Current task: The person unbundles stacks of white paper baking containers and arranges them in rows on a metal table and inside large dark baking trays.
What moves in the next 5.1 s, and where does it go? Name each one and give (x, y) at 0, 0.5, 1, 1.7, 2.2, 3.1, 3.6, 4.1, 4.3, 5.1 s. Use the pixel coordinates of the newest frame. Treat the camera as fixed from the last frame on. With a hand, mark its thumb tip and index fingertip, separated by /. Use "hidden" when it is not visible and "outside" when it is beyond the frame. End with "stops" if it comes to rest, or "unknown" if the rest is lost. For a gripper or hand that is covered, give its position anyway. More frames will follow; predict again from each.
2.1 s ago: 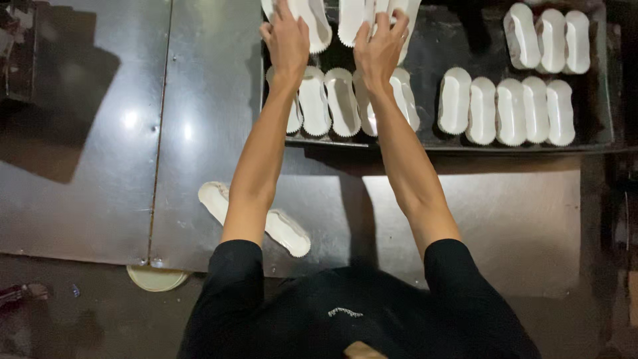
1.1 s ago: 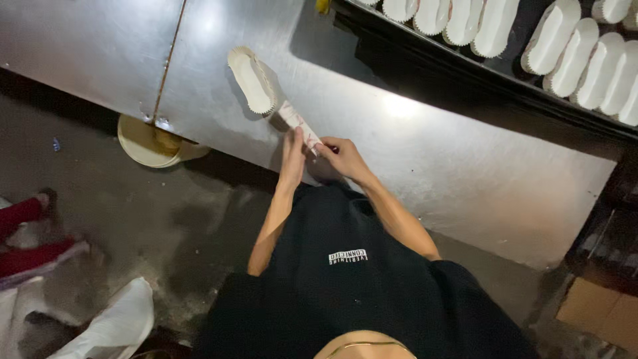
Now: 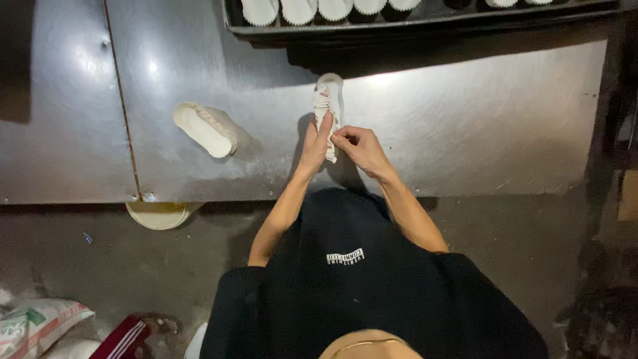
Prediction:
thin stack of white paper liners: (325, 122) (305, 120) (326, 110) (335, 107) (346, 101) (384, 99) (458, 85) (452, 112) stops
thick stack of white paper liners: (204, 130) (204, 130) (204, 130) (204, 130) (204, 130) (204, 130) (204, 130) (199, 123) (214, 126) (220, 142)
white paper liner: hidden (362, 111) (321, 115) stops
white paper liner: hidden hidden hidden (414, 100) (386, 112) stops
white paper liner: hidden hidden hidden hidden (407, 90) (412, 113) stops
white paper liner: hidden hidden hidden hidden hidden (452, 95) (429, 112) stops
left hand: (328, 115)/(334, 109) (309, 112)/(311, 110) (331, 103)/(330, 96) (342, 98)/(343, 92) (354, 96)/(350, 89) (377, 90)/(380, 87) (332, 111)/(323, 95) (208, 137)/(190, 124) (218, 135)/(209, 126) (246, 148)/(246, 135)
right hand: (333, 137)/(331, 139) (359, 124)/(357, 125) (357, 132)/(356, 135) (402, 119)/(399, 121) (398, 123)/(397, 128) (436, 111)/(438, 107) (465, 106)/(467, 104) (262, 146)/(256, 125) (234, 158)/(222, 129) (248, 153)/(252, 157)

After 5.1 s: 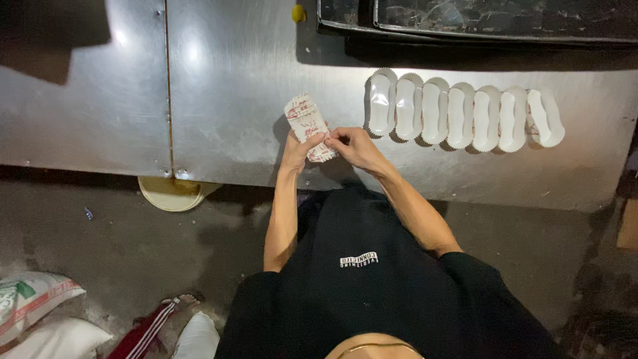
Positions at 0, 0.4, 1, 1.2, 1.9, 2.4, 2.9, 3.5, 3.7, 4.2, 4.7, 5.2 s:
thin stack of white paper liners: (544, 118) (544, 118) (544, 118) (544, 118) (544, 118) (544, 118) (544, 118) (579, 44) (567, 57) outside outside outside
thick stack of white paper liners: (310, 128) (305, 128) (293, 124) (296, 132) (243, 108) (235, 69) stops
white paper liner: (381, 103) (381, 103) (381, 103) (381, 103) (381, 103) (403, 99) outside outside stops
white paper liner: (408, 107) (408, 107) (408, 107) (408, 107) (408, 107) (428, 104) outside outside outside outside stops
white paper liner: (434, 111) (434, 111) (434, 111) (434, 111) (434, 111) (434, 111) (434, 111) (451, 35) (441, 45) (536, 7) outside outside
white paper liner: (460, 115) (460, 115) (460, 115) (460, 115) (460, 115) (460, 115) (460, 115) (468, 57) (460, 66) (550, 39) outside outside
white paper liner: (485, 119) (485, 119) (485, 119) (485, 119) (485, 119) (485, 119) (485, 119) (485, 119) (485, 70) (578, 45) outside outside
white paper liner: (512, 120) (512, 120) (512, 120) (512, 120) (512, 120) (512, 120) (512, 120) (537, 48) (525, 62) (620, 38) outside outside
white paper liner: hidden (371, 107) (375, 111) (375, 111) (375, 111) (380, 101) outside outside stops
white paper liner: hidden hidden (347, 103) (345, 107) (345, 107) (352, 96) outside outside stops
white paper liner: hidden hidden hidden hidden (308, 106) (314, 92) outside outside outside outside stops
left hand: (321, 136)/(319, 122) (316, 133)/(313, 122) (305, 129)/(302, 118) (309, 139)/(308, 127) (236, 119)/(217, 107) (342, 110)/(321, 85) outside (455, 61)/(439, 22) (453, 82)/(442, 39) (499, 64)/(517, 6) outside (399, 9)/outside
right hand: (327, 142)/(328, 146) (350, 130)/(362, 123) (332, 129)/(345, 121) (314, 146)/(317, 148) (341, 138)/(344, 125) (382, 122)/(402, 107) outside (509, 58)/(545, 38) (488, 90)/(529, 70) (550, 80)/(567, 73) outside (433, 5)/outside

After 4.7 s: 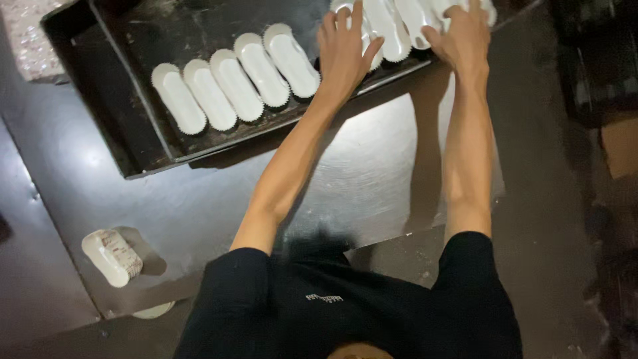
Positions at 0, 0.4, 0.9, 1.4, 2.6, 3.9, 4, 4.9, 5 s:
thin stack of white paper liners: (477, 10) (449, 8) stops
thick stack of white paper liners: (112, 256) (112, 256) (85, 226) (207, 226) (215, 234) (250, 190) (248, 191) (209, 184) (230, 175)
white paper liner: (344, 20) (302, 68) stops
white paper liner: (368, 30) (330, 61) stops
white paper liner: (391, 28) (339, 79) stops
white paper liner: (419, 20) (362, 76) stops
white paper liner: hidden hidden hidden hidden (206, 233) (185, 216) stops
white paper liner: hidden hidden hidden hidden hidden hidden hidden (326, 129) (311, 138)
left hand: (371, 42)/(350, 12) (238, 118)/(225, 108) (109, 214)/(91, 217) (227, 213)/(224, 195) (246, 216)/(245, 202) (277, 182)/(269, 168) (275, 181)/(273, 168) (240, 173)/(239, 160) (262, 170)/(260, 158)
right hand: (430, 29)/(446, 13) (257, 111)/(258, 93) (241, 195)/(242, 182) (241, 209)/(243, 191) (271, 216)/(276, 218) (283, 189)/(285, 193) (284, 188)/(285, 188) (342, 134)/(349, 123) (327, 147)/(327, 138)

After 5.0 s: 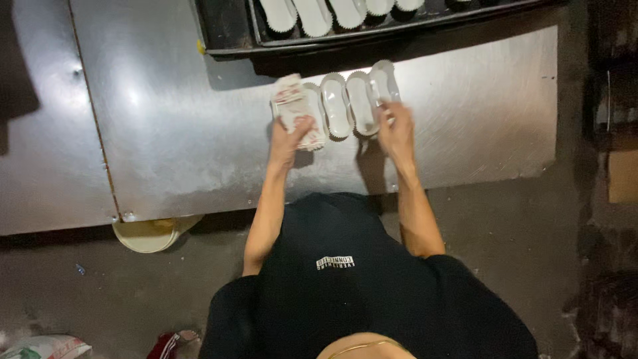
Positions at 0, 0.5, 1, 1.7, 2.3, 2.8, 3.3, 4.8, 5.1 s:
thick stack of white paper liners: (297, 113) (338, 101) (349, 109) (347, 108) (355, 109) (359, 115) (216, 130) (195, 141) (195, 141)
white paper liner: (386, 88) hidden hidden hidden (356, 99) stops
white paper liner: hidden (366, 93) (381, 108) stops
white paper liner: hidden hidden hidden (385, 94) (432, 89) stops
white paper liner: hidden hidden hidden hidden (431, 84) (458, 91) (458, 91) hidden hidden
left hand: (311, 123)/(307, 113) (354, 110)/(342, 88) (367, 115)/(354, 100) (369, 114)/(358, 97) (377, 117)/(365, 99) (378, 123)/(367, 104) (216, 135)/(215, 124) (110, 224)/(100, 214) (234, 163)/(220, 150)
right hand: (378, 111)/(378, 104) (360, 127)/(362, 130) (364, 131)/(359, 130) (394, 129)/(395, 136) (419, 126)/(416, 129) (376, 130)/(374, 138) (504, 91)/(509, 78) unknown

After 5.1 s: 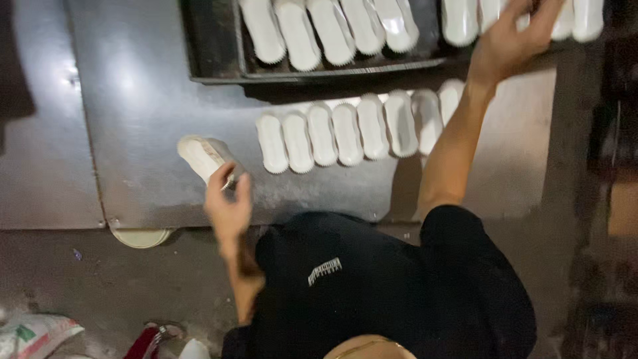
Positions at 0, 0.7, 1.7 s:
thick stack of white paper liners: (206, 162) (206, 162) (181, 162)
white paper liner: hidden (506, 115) (442, 134)
left hand: (243, 180)/(229, 166) (203, 147)/(188, 142) (210, 175)/(223, 160)
right hand: (529, 22)/(545, 6) (466, 109)/(470, 98) (207, 164)/(217, 163)

